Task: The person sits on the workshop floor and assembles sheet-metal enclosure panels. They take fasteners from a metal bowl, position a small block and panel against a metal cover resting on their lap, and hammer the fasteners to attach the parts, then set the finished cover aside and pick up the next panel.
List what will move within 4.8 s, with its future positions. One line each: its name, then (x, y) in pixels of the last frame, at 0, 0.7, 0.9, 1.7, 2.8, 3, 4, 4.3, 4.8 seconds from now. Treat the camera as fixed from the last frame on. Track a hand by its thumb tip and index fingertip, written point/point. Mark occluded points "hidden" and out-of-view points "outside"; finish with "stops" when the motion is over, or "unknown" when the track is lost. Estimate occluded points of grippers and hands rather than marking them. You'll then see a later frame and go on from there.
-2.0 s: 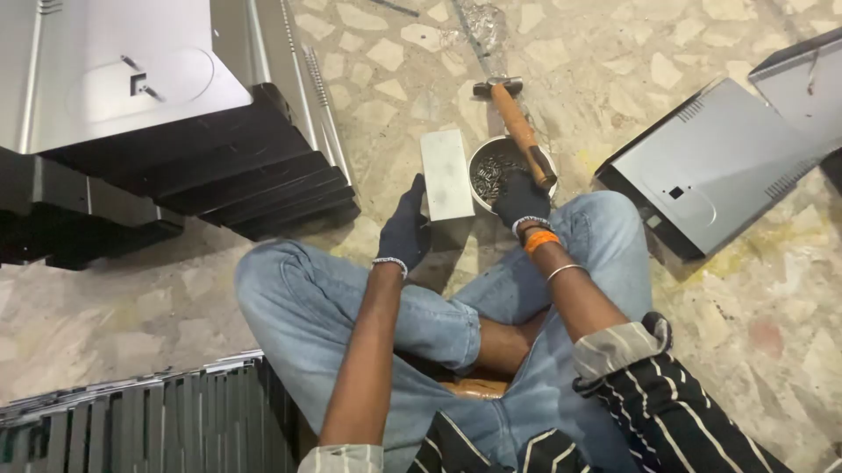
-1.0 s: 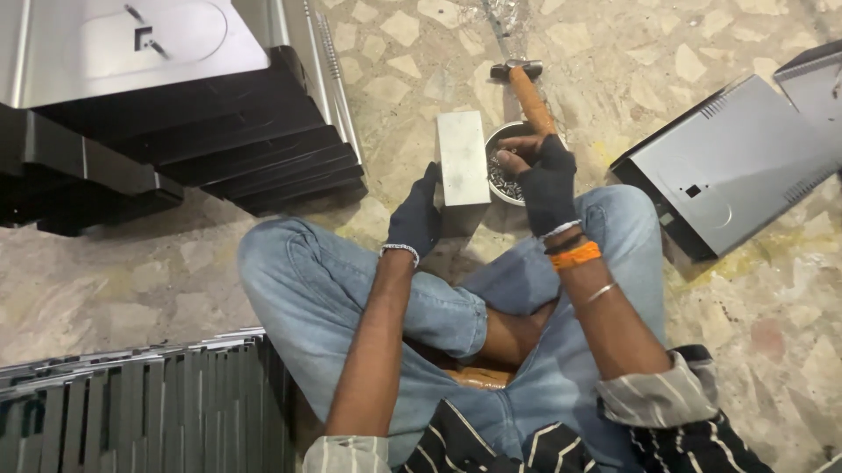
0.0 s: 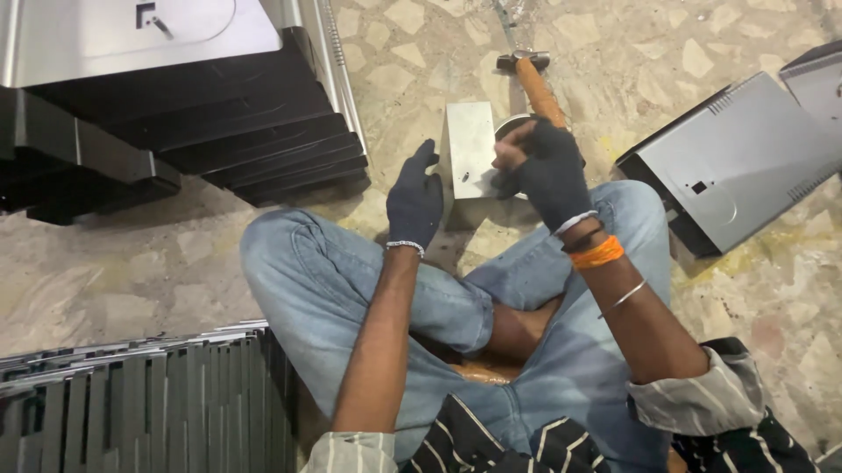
grey vented sheet-metal cover: (734, 160) (734, 160) (734, 160) (734, 160) (734, 160) (752, 156) (776, 165) (737, 113) (464, 70)
small metal fastener: hidden (503, 153) (479, 156) (471, 144) (488, 140) (488, 140) (488, 140) (488, 140) hidden
left hand: (434, 176)/(430, 141) (433, 179)/(426, 145) (432, 178)/(425, 145) (431, 179)/(424, 147) (750, 208)/(740, 134) (758, 225)/(722, 178) (815, 211)/(806, 204) (696, 126)/(739, 91) (404, 116)/(414, 105)
right hand: (498, 151)/(503, 150) (504, 157)/(509, 150) (490, 153)/(493, 140) (481, 148)/(482, 128) (716, 201)/(730, 193) (719, 215)/(743, 196) (826, 249)/(789, 232) (840, 205)/(793, 183) (633, 126)/(650, 56)

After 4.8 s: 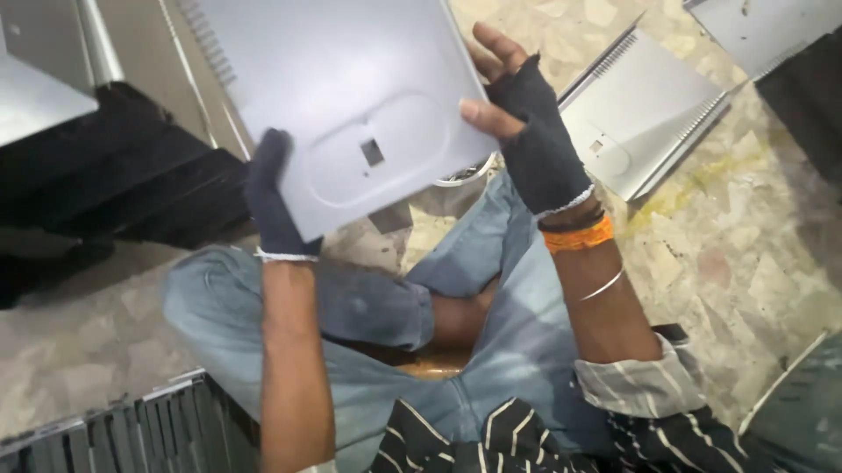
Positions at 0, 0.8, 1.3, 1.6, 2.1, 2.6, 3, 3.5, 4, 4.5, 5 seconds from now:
grey vented sheet-metal cover: (345, 79) (355, 101) (359, 100) (357, 101) (352, 101) (361, 99) (358, 101) (359, 98) (360, 96) (359, 95) (353, 90)
left hand: (273, 143)/(286, 127) (301, 168)/(293, 145) (301, 162)/(291, 136) (298, 163)/(290, 136) (299, 163)/(292, 143) (310, 163)/(300, 139) stops
right hand: (466, 112)/(474, 37) (425, 166)/(438, 125) (428, 162)/(438, 125) (427, 162)/(437, 124) (428, 163)/(436, 126) (438, 161)/(446, 121) (438, 162)/(445, 123) (441, 159)/(447, 121) (442, 160)/(453, 121) (443, 158)/(453, 119) (472, 98)/(489, 65)

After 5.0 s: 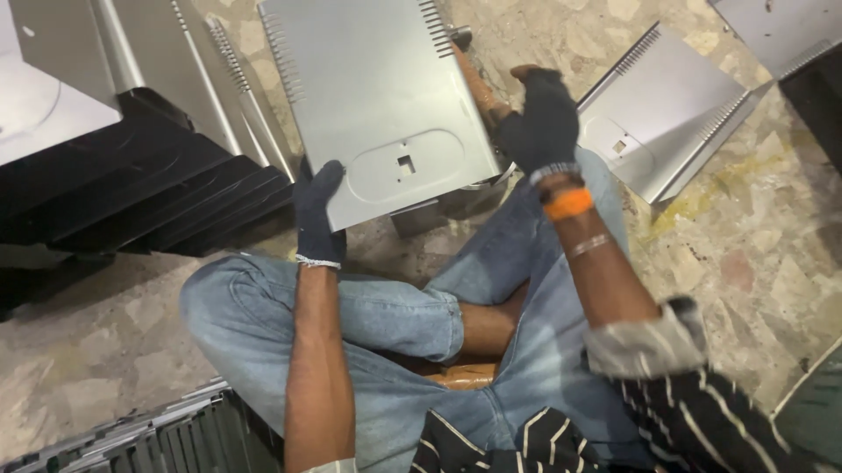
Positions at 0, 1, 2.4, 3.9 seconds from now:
wooden-handled hammer: (484, 95) (482, 142) (472, 179) (462, 213)
right hand: (500, 105)/(518, 71) (498, 193)/(512, 176) (450, 207)/(466, 176) (460, 231)/(467, 220)

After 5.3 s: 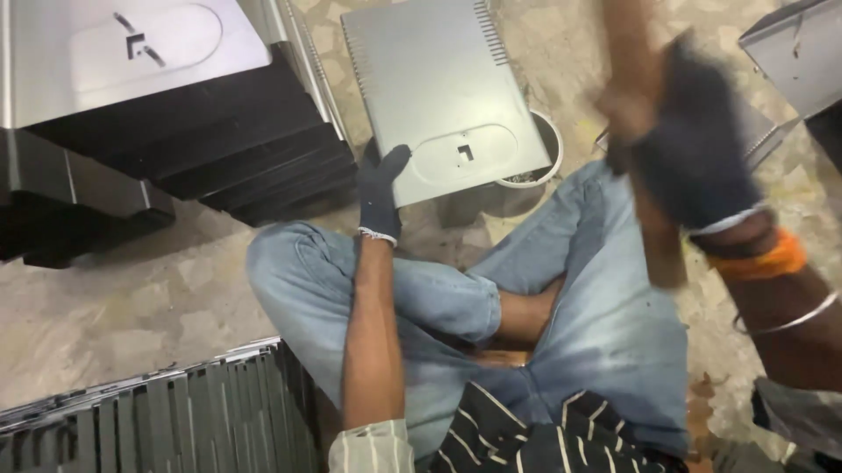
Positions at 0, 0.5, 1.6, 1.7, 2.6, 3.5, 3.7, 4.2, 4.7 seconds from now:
wooden-handled hammer: (638, 105) (540, 173) (532, 107) (513, 109) stops
grey vented sheet-metal cover: (438, 95) (436, 95) (435, 101) (435, 99) (221, 3) outside outside outside outside
left hand: (403, 150)/(398, 131) (406, 155)/(396, 138) (396, 161)/(391, 145) (396, 161)/(389, 144) outside outside outside outside (356, 117)/(343, 89)
right hand: (600, 100)/(615, 119) (527, 190)/(543, 192) (536, 100)/(540, 89) (528, 116)/(524, 94) outside outside outside outside (416, 54)/(414, 51)

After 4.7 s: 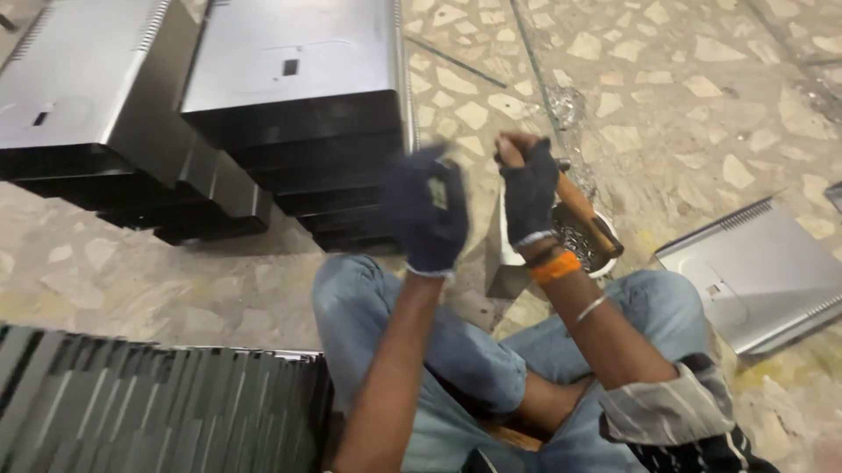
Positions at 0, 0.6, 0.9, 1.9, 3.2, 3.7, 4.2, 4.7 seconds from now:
grey vented sheet-metal cover: (754, 273) (754, 273) (754, 273) (754, 273) (754, 273) (754, 273) (799, 281) (792, 269)
left hand: (448, 179)/(444, 158) (491, 249)/(485, 242) (490, 251)/(487, 242) (489, 252)/(486, 244) (480, 244)/(480, 234) (490, 236)/(496, 225) (744, 368)/(788, 353) (761, 365)/(757, 327)
right hand: (505, 143)/(504, 140) (563, 255)/(570, 250) (546, 252)/(555, 242) (547, 229)/(554, 223) (528, 225)/(525, 211) (653, 226)/(654, 221) (771, 353)/(817, 366) (810, 340)/(828, 355)

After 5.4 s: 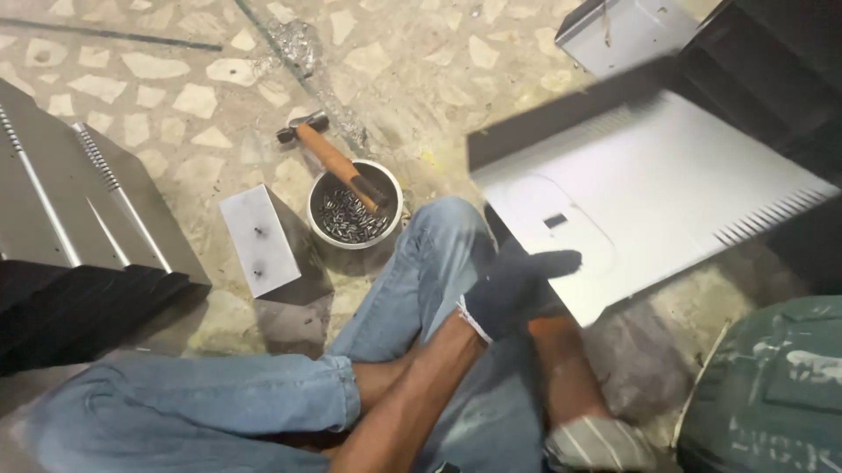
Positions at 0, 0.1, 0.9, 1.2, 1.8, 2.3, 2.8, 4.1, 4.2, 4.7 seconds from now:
grey vented sheet-metal cover: (645, 191) (675, 222) (457, 98) (297, 135) (244, 169) (248, 192) stops
left hand: (565, 259)/(571, 241) (582, 281)/(593, 268) (344, 155)/(371, 131) (248, 225)/(252, 203) (205, 263)/(203, 239) (208, 280)/(198, 250) (208, 280)/(197, 249) (213, 271)/(199, 245) (214, 275)/(204, 249) (212, 276)/(206, 254)
right hand: (570, 241)/(551, 225) (567, 235)/(546, 218) (545, 164)/(491, 157) (441, 158)/(412, 170) (354, 248)/(365, 195) (351, 269)/(355, 218) (350, 269)/(360, 215) (347, 259)/(358, 205) stops

